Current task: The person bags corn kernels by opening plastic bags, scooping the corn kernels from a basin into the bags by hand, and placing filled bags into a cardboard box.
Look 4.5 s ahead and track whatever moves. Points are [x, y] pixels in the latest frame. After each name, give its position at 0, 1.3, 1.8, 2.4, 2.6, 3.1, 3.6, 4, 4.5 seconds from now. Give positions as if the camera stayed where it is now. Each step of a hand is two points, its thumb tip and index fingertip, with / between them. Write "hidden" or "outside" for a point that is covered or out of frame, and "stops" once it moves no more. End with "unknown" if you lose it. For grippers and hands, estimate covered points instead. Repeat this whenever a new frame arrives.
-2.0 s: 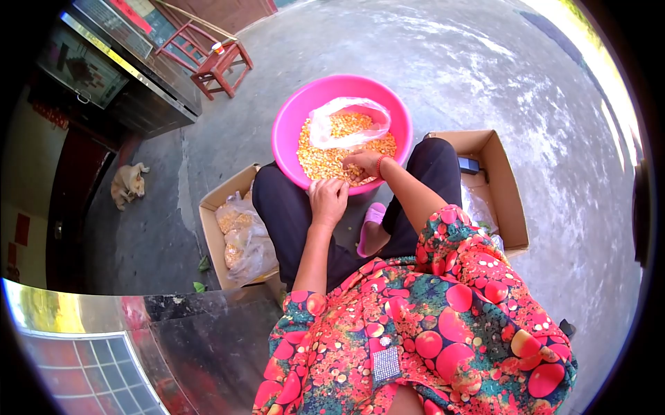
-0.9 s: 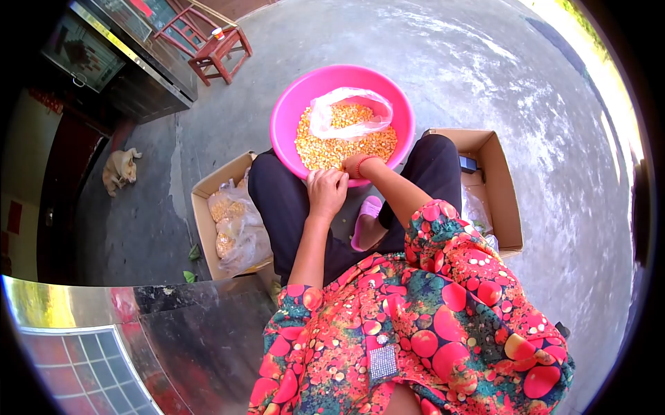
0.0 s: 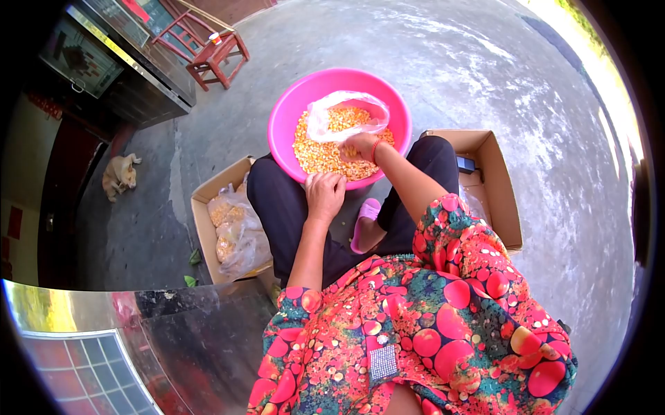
left hand: [344, 178]/[340, 180] [344, 178]/[341, 180] [344, 178]/[341, 182] [352, 169]/[352, 164] [398, 169]/[398, 166] [449, 208]/[444, 207] [452, 204]/[441, 201] [447, 208]/[432, 200] [447, 208]/[433, 199]
right hand: [339, 144]/[339, 140] [340, 168]/[339, 167] [345, 121]/[348, 117] [358, 176]/[357, 172] stops

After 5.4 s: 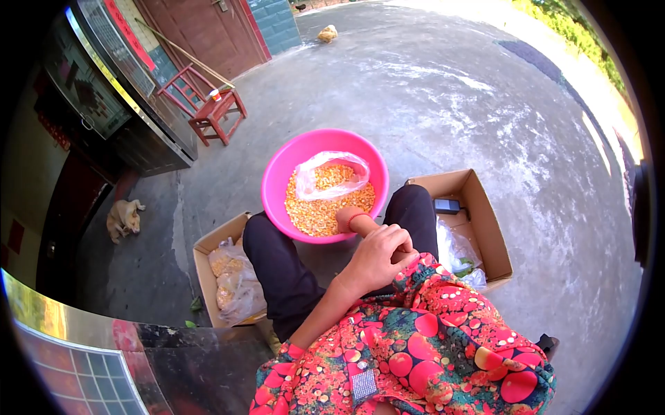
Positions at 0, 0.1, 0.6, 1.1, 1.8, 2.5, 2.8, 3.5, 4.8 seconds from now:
left hand: [416, 258]/[403, 249] [416, 255]/[402, 247] [413, 257]/[401, 249] [410, 257]/[401, 248] [412, 249]/[396, 242] [410, 253]/[395, 243] [412, 254]/[401, 243] [408, 252]/[396, 242] [409, 254]/[394, 238]

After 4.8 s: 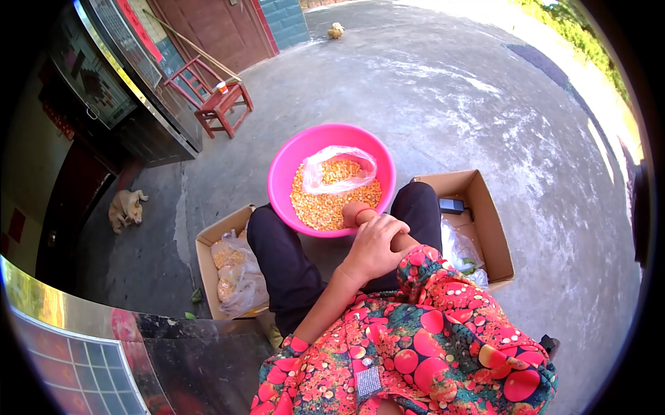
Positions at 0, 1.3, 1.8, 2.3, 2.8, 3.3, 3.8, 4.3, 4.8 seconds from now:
left hand: [415, 250]/[401, 234] [421, 253]/[417, 246] [420, 255]/[411, 245] [420, 258]/[411, 249] [422, 260]/[415, 247] [417, 250]/[408, 239] [414, 251]/[404, 237] [421, 256]/[416, 246] [417, 251]/[408, 241]

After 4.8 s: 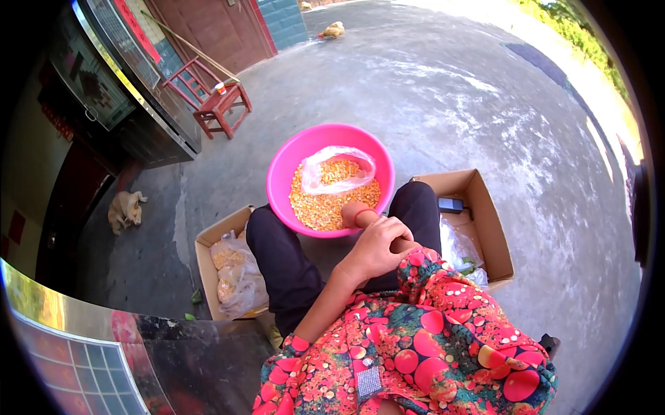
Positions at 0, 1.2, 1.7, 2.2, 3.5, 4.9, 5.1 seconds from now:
left hand: [415, 251]/[405, 241] [418, 254]/[406, 244] [417, 252]/[405, 241] [411, 252]/[406, 233] [416, 246]/[402, 232] [409, 245]/[403, 235] [364, 228]/[362, 219]

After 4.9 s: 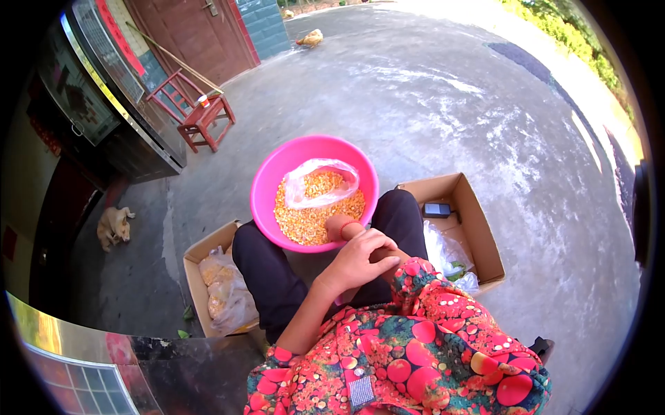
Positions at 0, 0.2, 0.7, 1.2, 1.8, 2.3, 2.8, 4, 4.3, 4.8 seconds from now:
loose yellow corn kernels: [310, 222] [310, 222] [310, 222] [310, 222] [314, 222] [310, 222] [312, 180] [315, 231] [316, 232] [313, 183]
left hand: [393, 259]/[388, 249] [348, 242]/[346, 233] [288, 199]/[280, 186] [302, 189]/[294, 175] [292, 175]/[293, 172] [290, 178]/[292, 175] [295, 179]/[297, 177] [287, 175]/[291, 177] [299, 180]/[300, 178] [294, 180]/[295, 176]
right hand: [330, 238]/[332, 235] [325, 239]/[324, 236] [324, 240]/[329, 241] [325, 242]/[330, 243] [306, 233]/[307, 230] [299, 226]/[303, 231] [306, 177]/[303, 181] [310, 243]/[313, 240] [307, 237]/[309, 238] [307, 179]/[304, 184]

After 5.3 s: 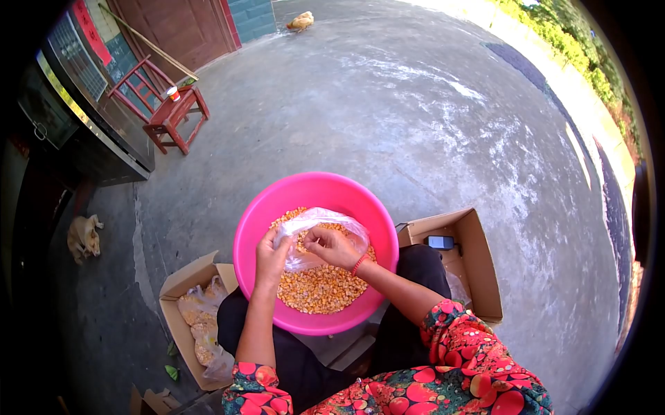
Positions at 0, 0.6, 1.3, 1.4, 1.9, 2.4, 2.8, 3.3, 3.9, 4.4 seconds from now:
loose yellow corn kernels: [320, 289] [315, 289] [316, 281] [317, 263] [320, 288] [316, 288] [318, 292] [316, 273] [320, 287] [316, 288]
right hand: [309, 245]/[307, 241] [313, 296]/[312, 289] [304, 281]/[306, 289] [306, 261]/[306, 269] [313, 232]/[309, 226] [313, 287]/[309, 280] [314, 310]/[316, 304] [305, 274]/[306, 280] [314, 235]/[311, 219] [311, 284]/[306, 277]

